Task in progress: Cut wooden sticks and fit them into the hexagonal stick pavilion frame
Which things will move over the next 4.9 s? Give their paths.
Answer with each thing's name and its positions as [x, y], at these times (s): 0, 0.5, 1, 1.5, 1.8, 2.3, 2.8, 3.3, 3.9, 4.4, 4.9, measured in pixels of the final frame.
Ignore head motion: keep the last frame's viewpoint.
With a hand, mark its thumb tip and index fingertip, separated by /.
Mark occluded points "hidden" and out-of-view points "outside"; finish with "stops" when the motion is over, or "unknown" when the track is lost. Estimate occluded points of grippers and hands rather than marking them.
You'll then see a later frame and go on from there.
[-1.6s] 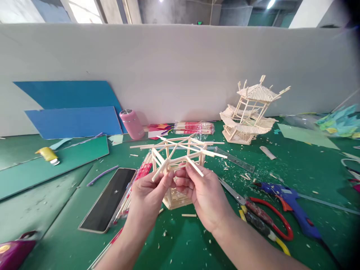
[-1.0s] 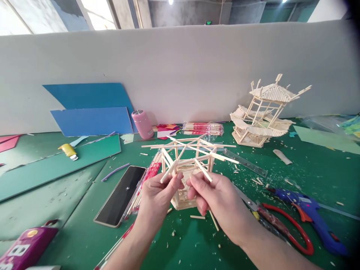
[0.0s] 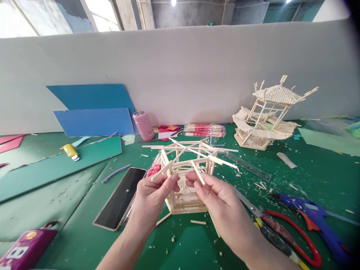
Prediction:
left hand: [177, 176]/[178, 191] [179, 178]/[182, 188] [179, 179]/[183, 182] [180, 181]/[185, 186] [181, 181]/[185, 186] [180, 182]/[183, 182] [180, 182]/[184, 181] [181, 182]/[186, 180] stops
right hand: [194, 182]/[182, 178] [187, 167]/[182, 174] [186, 167]/[181, 174] [187, 169]/[181, 175] [187, 168]/[182, 174] [187, 168]/[181, 173] [187, 170]/[181, 175] [188, 169]/[183, 175] stops

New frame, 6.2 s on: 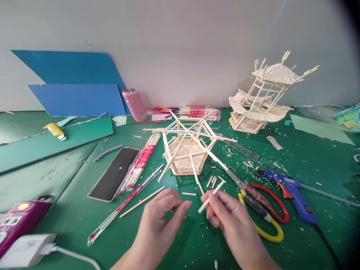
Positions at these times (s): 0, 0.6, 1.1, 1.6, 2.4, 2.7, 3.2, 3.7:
short wooden stick: [211, 197] [204, 201] [200, 211] [195, 207] [203, 213] [198, 204] [193, 205] [191, 205]
scissors with red and yellow handles: [253, 198] [253, 198] [253, 198] [252, 200] [261, 223] [241, 236] [225, 234] [220, 226]
left hand: [188, 202]/[190, 213] [208, 205]/[214, 210] [200, 193]/[204, 198] [192, 191]/[196, 197] [206, 207]/[210, 214] [199, 210]/[207, 217] [196, 209]/[204, 222] [195, 208]/[203, 221]
right hand: [209, 195]/[202, 206] [205, 218]/[198, 218] [269, 217]/[267, 200] [263, 215]/[262, 198] [252, 229]/[251, 212] [243, 249]/[242, 217] [231, 249]/[230, 217] [228, 248]/[227, 219]

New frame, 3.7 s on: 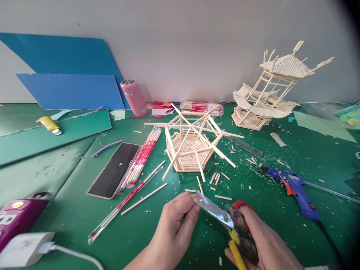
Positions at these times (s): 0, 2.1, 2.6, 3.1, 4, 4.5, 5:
scissors with red and yellow handles: [236, 229] hidden hidden hidden [233, 233] [231, 236] [236, 233]
left hand: [201, 206]/[210, 219] [197, 208]/[205, 220] [198, 207]/[204, 222] [204, 215]/[210, 226] [198, 207]/[204, 223] [195, 211]/[204, 224] [199, 216]/[207, 226]

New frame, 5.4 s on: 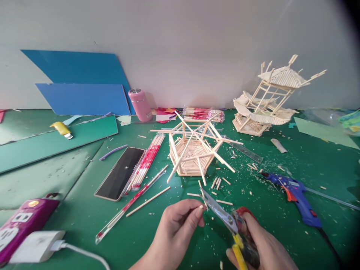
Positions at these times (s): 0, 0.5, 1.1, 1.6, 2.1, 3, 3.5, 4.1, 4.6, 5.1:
short wooden stick: [203, 208] [198, 209] [198, 210] [198, 211] [197, 211] [199, 210] [199, 211] [205, 215] [199, 209] [198, 211]
scissors with red and yellow handles: [238, 231] [237, 236] [238, 236] [237, 237] [236, 238] [236, 237] [237, 240] [240, 234] [239, 235] [239, 238]
left hand: [202, 210]/[207, 221] [201, 211]/[210, 222] [201, 213]/[212, 223] [201, 213]/[211, 225] [201, 212]/[211, 225] [201, 212]/[213, 222] [202, 212]/[211, 228] [208, 218]/[216, 231] [205, 209]/[211, 224] [204, 213]/[212, 228]
right hand: [230, 249]/[231, 226] [231, 253]/[234, 230] [235, 257]/[234, 232] [232, 255]/[233, 230] [233, 255]/[233, 230] [232, 253]/[232, 230] [237, 255]/[229, 224] [235, 248]/[232, 226] [235, 251]/[235, 230] [237, 256]/[234, 231]

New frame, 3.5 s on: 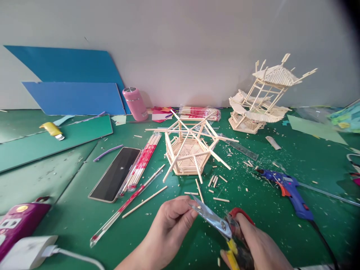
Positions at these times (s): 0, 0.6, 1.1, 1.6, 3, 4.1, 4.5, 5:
short wooden stick: [195, 209] [201, 213] [195, 207] [195, 210] [211, 207] [189, 155] [187, 146] [185, 146]
scissors with red and yellow handles: [233, 236] [236, 230] [236, 233] [236, 235] [261, 202] stops
left hand: [199, 211]/[207, 226] [204, 216]/[213, 229] [201, 208]/[207, 222] [200, 211]/[208, 226] [218, 208]/[228, 213] [183, 154]/[185, 158] stops
right hand: [233, 251]/[226, 221] [232, 245]/[229, 223] [232, 248]/[232, 227] [234, 253]/[231, 228] unknown

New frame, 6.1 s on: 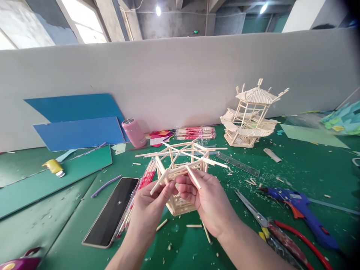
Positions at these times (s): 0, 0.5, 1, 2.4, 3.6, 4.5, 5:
right hand: [188, 166]/[180, 174] [187, 168]/[181, 175] [188, 168]/[181, 174] [187, 171]/[181, 175] [186, 172]/[181, 177] [188, 173]/[183, 178] [189, 173]/[183, 177]

